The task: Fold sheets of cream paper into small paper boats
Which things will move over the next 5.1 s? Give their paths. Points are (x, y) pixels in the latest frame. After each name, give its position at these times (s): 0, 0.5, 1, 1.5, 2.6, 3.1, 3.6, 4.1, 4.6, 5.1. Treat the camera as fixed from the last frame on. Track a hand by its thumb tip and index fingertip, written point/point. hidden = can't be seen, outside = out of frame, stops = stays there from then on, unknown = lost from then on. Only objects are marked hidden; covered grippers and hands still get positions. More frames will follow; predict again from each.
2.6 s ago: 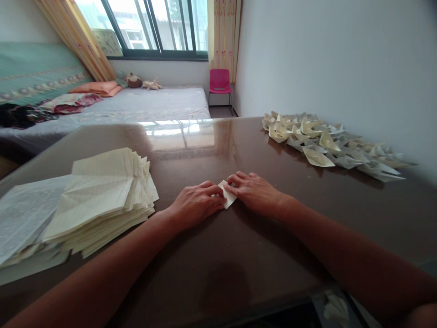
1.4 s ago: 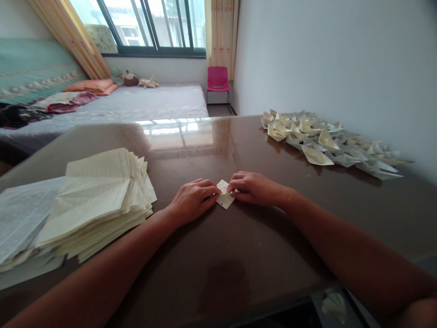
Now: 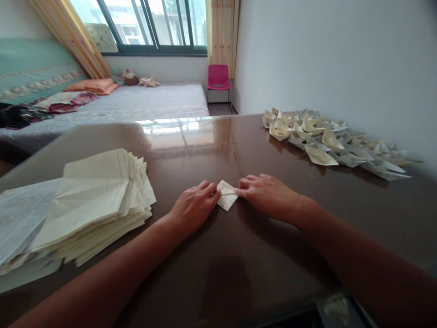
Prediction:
folded cream paper boat: (227, 195) (227, 194) (228, 198) (234, 202) (224, 199) (226, 176) stops
left hand: (215, 200)/(221, 196) (214, 202)/(219, 195) (220, 201)/(220, 200) (228, 200)/(228, 198) (218, 193)/(221, 188) (222, 172)/(216, 176) (220, 178)/(224, 178) (227, 182)/(228, 185) (222, 173)/(222, 175) (226, 182)/(229, 180)
right hand: (245, 197)/(237, 196) (242, 197)/(243, 199) (228, 186)/(232, 186) (230, 192)/(235, 191) (225, 185)/(226, 188) (230, 170)/(229, 164) (234, 177)/(232, 177) (233, 182)/(234, 185) (233, 173)/(234, 174) (233, 174)/(232, 177)

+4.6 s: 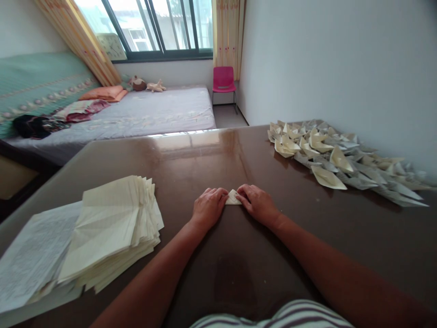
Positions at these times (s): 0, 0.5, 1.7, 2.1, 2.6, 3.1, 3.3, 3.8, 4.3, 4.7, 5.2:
folded cream paper boat: (232, 198) (234, 198) (233, 197) (234, 198) (231, 198) (234, 195) (235, 197) (235, 204) (236, 208) stops
left hand: (227, 196)/(227, 197) (231, 205)/(234, 203) (225, 211)/(226, 206) (223, 214)/(221, 214) (227, 206)/(230, 197) (228, 197)/(232, 192) (233, 201)/(237, 190) (231, 204)/(236, 190) (228, 208)/(230, 207) (229, 210)/(228, 213) (235, 214)/(236, 214)
right hand: (238, 196)/(239, 196) (238, 197)/(237, 199) (244, 207)/(237, 196) (252, 213)/(247, 210) (236, 206)/(232, 194) (240, 201)/(233, 188) (240, 200)/(233, 193) (238, 202)/(234, 199) (241, 206)/(237, 206) (244, 211)/(239, 210) (239, 209)/(236, 204)

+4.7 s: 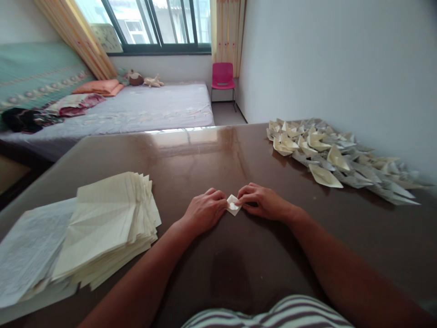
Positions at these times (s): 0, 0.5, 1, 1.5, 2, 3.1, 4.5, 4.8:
folded cream paper boat: (233, 205) (235, 204) (233, 203) (236, 204) (231, 200) (232, 201) (229, 196) (228, 190)
left hand: (227, 207)/(226, 210) (233, 211)/(234, 211) (230, 221)/(236, 210) (238, 215)/(232, 217) (233, 206)/(226, 205) (228, 198)/(229, 198) (221, 190)/(220, 191) (217, 185)/(216, 186)
right hand: (242, 208)/(237, 207) (237, 207)/(233, 201) (236, 201)/(231, 195) (234, 200)/(233, 197) (234, 199)/(235, 194) (236, 199)/(231, 200) (238, 194)/(234, 195) (240, 187)/(238, 187)

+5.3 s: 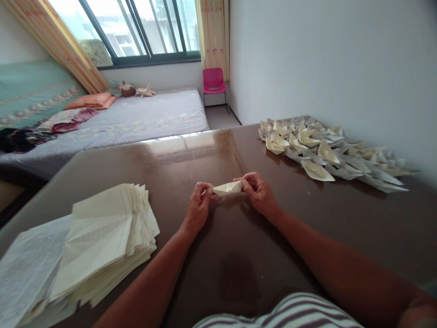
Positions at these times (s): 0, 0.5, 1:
left hand: (213, 189)/(212, 190) (226, 201)/(224, 201) (223, 197)/(217, 202)
right hand: (242, 182)/(243, 182) (239, 188)/(240, 187) (232, 197)/(231, 183)

